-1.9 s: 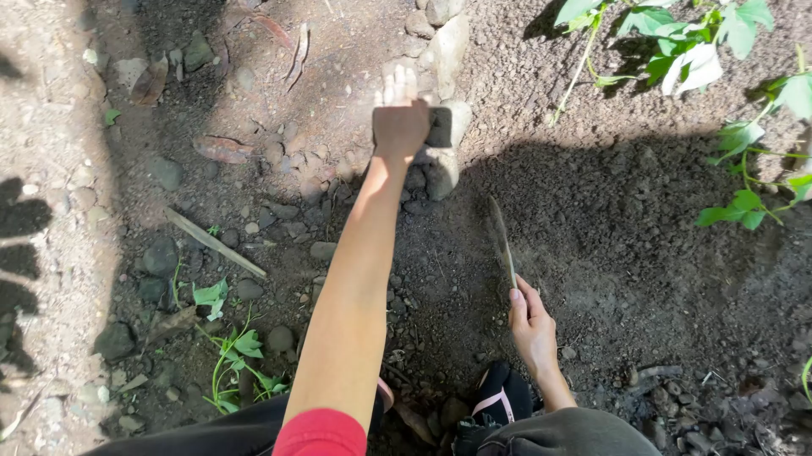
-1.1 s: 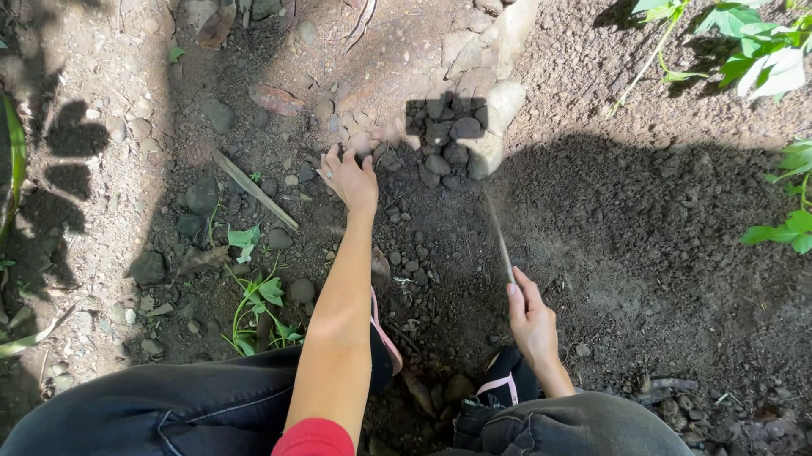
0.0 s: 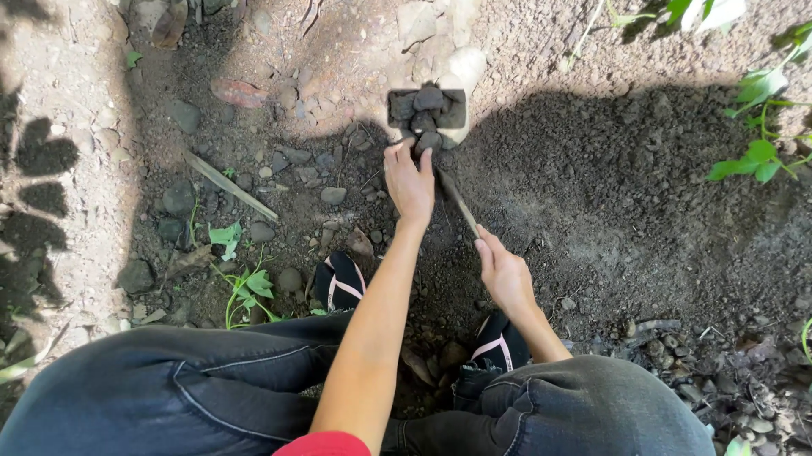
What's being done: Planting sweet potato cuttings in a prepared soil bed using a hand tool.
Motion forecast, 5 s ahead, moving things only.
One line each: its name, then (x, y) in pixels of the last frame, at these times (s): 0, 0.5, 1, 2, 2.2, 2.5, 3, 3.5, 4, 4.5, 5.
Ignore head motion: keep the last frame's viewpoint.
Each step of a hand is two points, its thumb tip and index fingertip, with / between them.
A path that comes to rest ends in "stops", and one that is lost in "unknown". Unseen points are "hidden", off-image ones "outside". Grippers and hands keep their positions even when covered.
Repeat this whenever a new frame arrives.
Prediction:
machete-like digging knife: (463, 209) (470, 235) (497, 251) (491, 249) (493, 199) (488, 235) (480, 241) (483, 234) (482, 230) (481, 218) (522, 254)
small rounded stone: (406, 144) (412, 162) stops
left hand: (428, 155)/(414, 147) (484, 242)/(487, 259) (509, 261)/(514, 280) (439, 191)/(427, 192) (451, 192)/(438, 200) (503, 245)/(494, 265) (497, 255)/(487, 282) (500, 240)/(499, 266) (498, 229)/(497, 254) (499, 231)/(497, 256) (535, 264)/(540, 288)
right hand: (479, 244)/(480, 226) (494, 281)/(495, 257) (522, 306)/(521, 283) (501, 291)/(506, 264) (502, 233)/(504, 219) (511, 294)/(510, 265) (495, 294)/(495, 269) (502, 285)/(501, 256) (496, 273)/(497, 245) (498, 263)/(497, 246) (539, 300)/(539, 271)

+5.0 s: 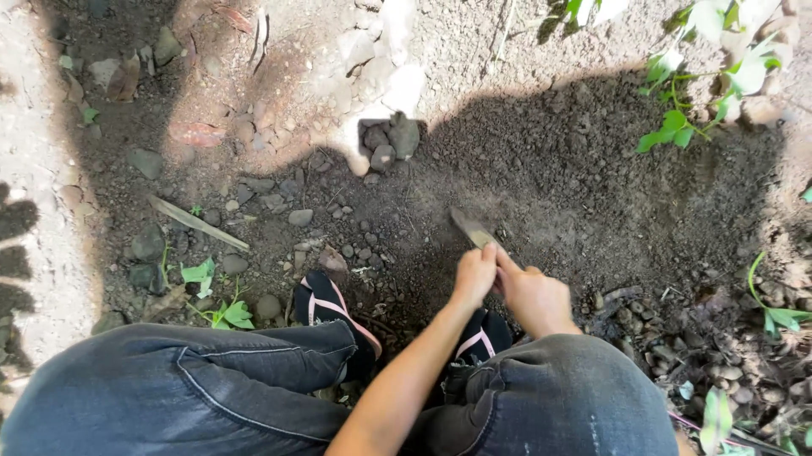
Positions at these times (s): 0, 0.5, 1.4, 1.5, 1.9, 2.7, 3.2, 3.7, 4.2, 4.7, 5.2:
machete-like digging knife: (478, 234) (487, 207) (490, 215) (503, 201) (481, 204) (478, 206) (472, 211) (473, 209) (465, 218) stops
flat elongated gray stone: (258, 184) (258, 184) (258, 184) (258, 184) (258, 184) (253, 179) hidden hidden hidden (355, 110) (355, 110)
left hand: (493, 242)/(503, 264) (499, 221)/(497, 235) (337, 237)/(322, 234) (321, 228)/(299, 227) (319, 223)/(301, 222) (255, 194)/(243, 172) (265, 188)/(256, 181) (354, 89)/(356, 105) (293, 135)/(286, 133) (290, 131)/(279, 125) (284, 145)/(281, 129)
right hand: (500, 272)/(495, 246) (509, 245)/(507, 225) (501, 244)/(507, 227) (512, 235)/(518, 217) (491, 232)/(496, 214) (494, 244)/(496, 232) (490, 246)/(492, 235) (489, 246)/(491, 234) (484, 256)/(486, 242) (486, 253)/(490, 241) (489, 258)/(493, 245)

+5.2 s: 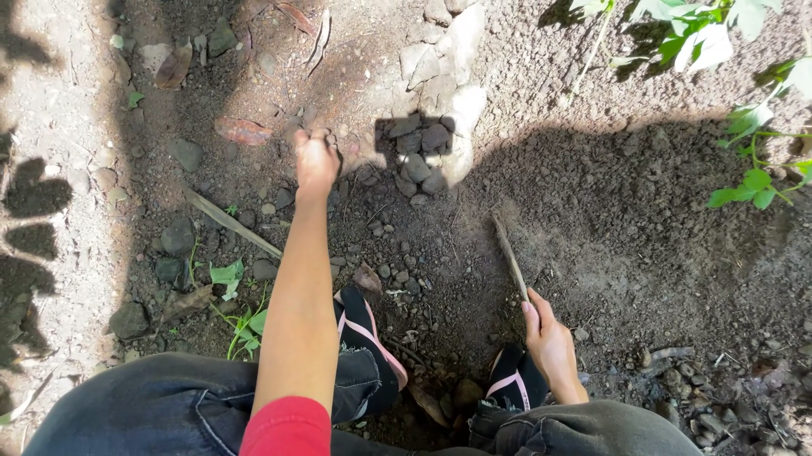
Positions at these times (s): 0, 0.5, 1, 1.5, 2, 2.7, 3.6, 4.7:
machete-like digging knife: (511, 260) (511, 257) (515, 253) (519, 251) (537, 255) (547, 180) (546, 178) (525, 217)
small brown stone: (329, 138) (319, 134) (401, 13) hidden hidden hidden hidden hidden
left hand: (324, 150)/(324, 133) (329, 147)/(322, 135) (423, 16)/(416, 2) (448, 37)/(440, 4) (324, 94)/(330, 96) (354, 93)/(350, 82) (445, 40)/(420, 34) (344, 129)/(342, 126)
right hand: (526, 306)/(530, 291) (526, 303)/(530, 287) (530, 297)/(533, 283) (532, 292)/(536, 281) (566, 287)/(576, 269) (557, 201)/(558, 188) (544, 198)/(549, 180) (521, 236)/(528, 234)

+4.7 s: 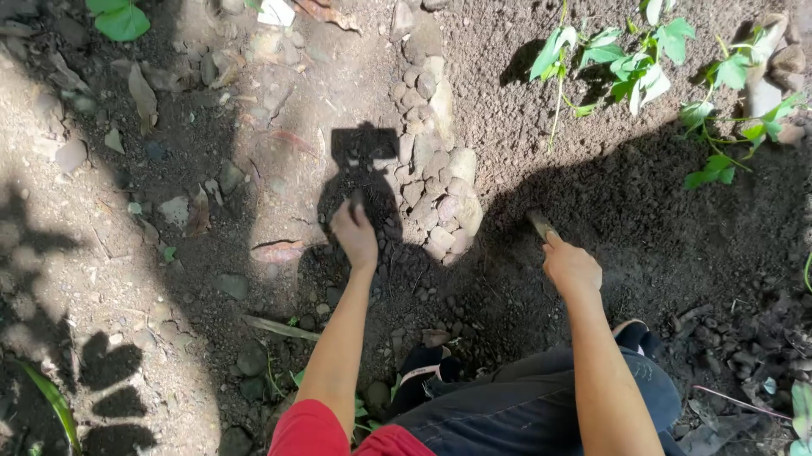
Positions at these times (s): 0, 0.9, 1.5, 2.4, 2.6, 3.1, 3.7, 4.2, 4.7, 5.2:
left hand: (358, 204)/(353, 200) (365, 217)/(356, 211) (365, 210)/(358, 210) (400, 258)/(401, 244) (369, 290)/(376, 277) (387, 255)/(381, 245) (393, 198)/(389, 195) (385, 239)/(378, 229) (388, 127)/(380, 122) (380, 227)/(383, 225)

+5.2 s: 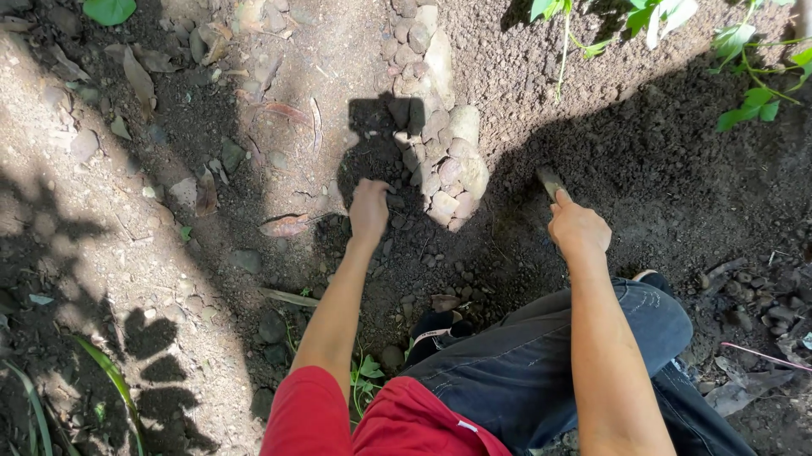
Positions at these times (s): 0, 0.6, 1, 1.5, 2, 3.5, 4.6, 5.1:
left hand: (382, 191)/(385, 189) (393, 203)/(384, 190) (401, 101)/(399, 94) (393, 214)/(383, 216) (410, 231)/(395, 215) (354, 227)/(346, 221) (402, 72)/(402, 68) (386, 108)/(382, 95)

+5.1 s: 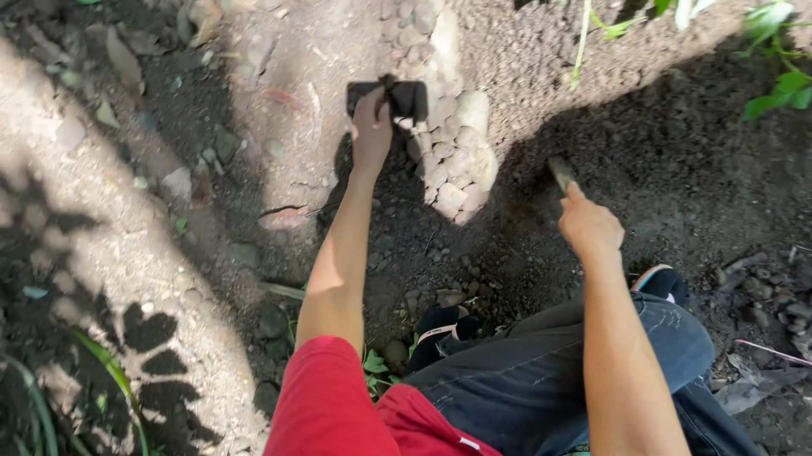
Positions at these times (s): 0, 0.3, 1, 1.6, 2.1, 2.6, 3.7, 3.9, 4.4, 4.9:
left hand: (386, 104)/(383, 90) (302, 211)/(299, 212) (348, 274)/(337, 266) (327, 191)/(319, 186) (345, 144)/(346, 153) (379, 4)/outside (436, 22)/outside (442, 24)/outside (460, 102)/(466, 76) (479, 279)/(487, 269)

